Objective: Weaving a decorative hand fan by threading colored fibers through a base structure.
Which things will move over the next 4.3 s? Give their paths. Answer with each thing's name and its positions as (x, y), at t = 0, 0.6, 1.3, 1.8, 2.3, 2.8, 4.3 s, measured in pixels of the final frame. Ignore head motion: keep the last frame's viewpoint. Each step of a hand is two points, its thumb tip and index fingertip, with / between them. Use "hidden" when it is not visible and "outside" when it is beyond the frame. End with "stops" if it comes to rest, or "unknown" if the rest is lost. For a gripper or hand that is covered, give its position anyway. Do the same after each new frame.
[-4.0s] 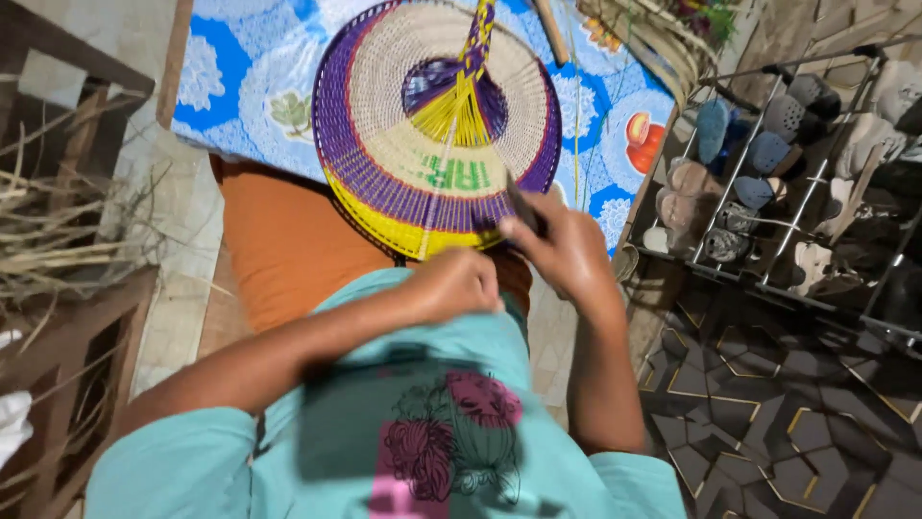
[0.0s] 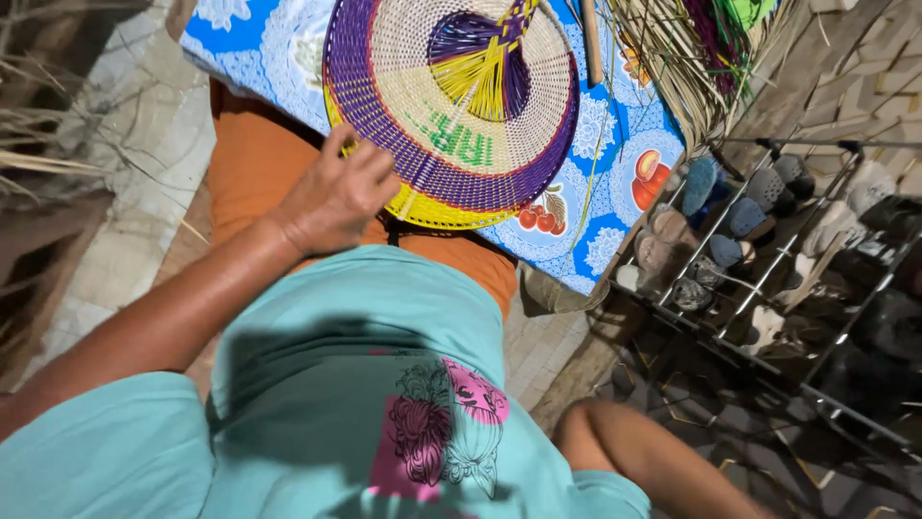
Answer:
round woven hand fan: (452, 98) (457, 127) stops
small dark knife: hidden (594, 209) (559, 187) (545, 186) (536, 187) (533, 214) (566, 164)
left hand: (372, 186)/(378, 194) (448, 188)/(432, 185) (456, 175)/(463, 178) (451, 177)/(464, 178) (450, 177)/(464, 179) (449, 178)/(464, 179) (456, 180)/(464, 175)
right hand: (869, 291)/(863, 291) (543, 200)/(558, 207) (533, 187)/(543, 196) (532, 188)/(540, 205) (534, 186)/(534, 204) (521, 200)/(528, 218) (535, 180)/(548, 187)

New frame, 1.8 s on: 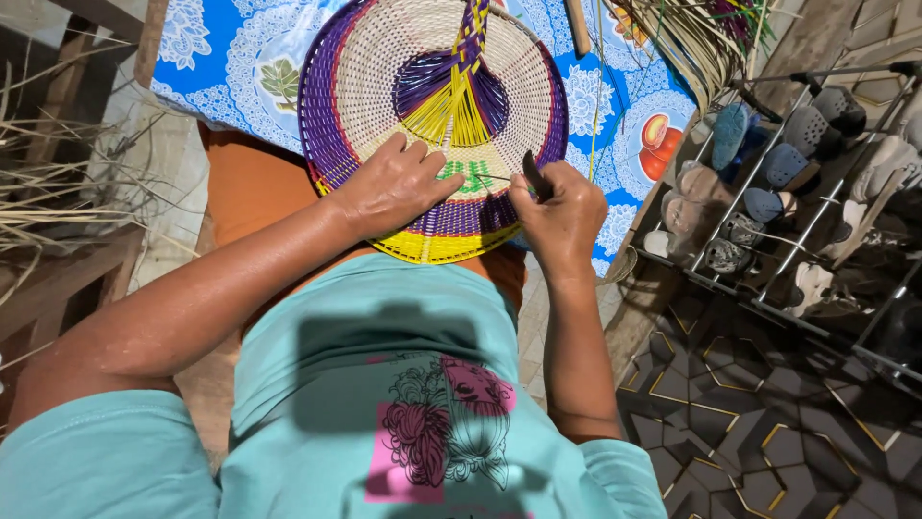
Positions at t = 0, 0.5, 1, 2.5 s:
small dark knife: (536, 177) (526, 180) (527, 208) (561, 146)
right hand: (522, 181)/(533, 198) (524, 178)/(525, 198) (513, 195)/(521, 213) (530, 168)/(545, 173)

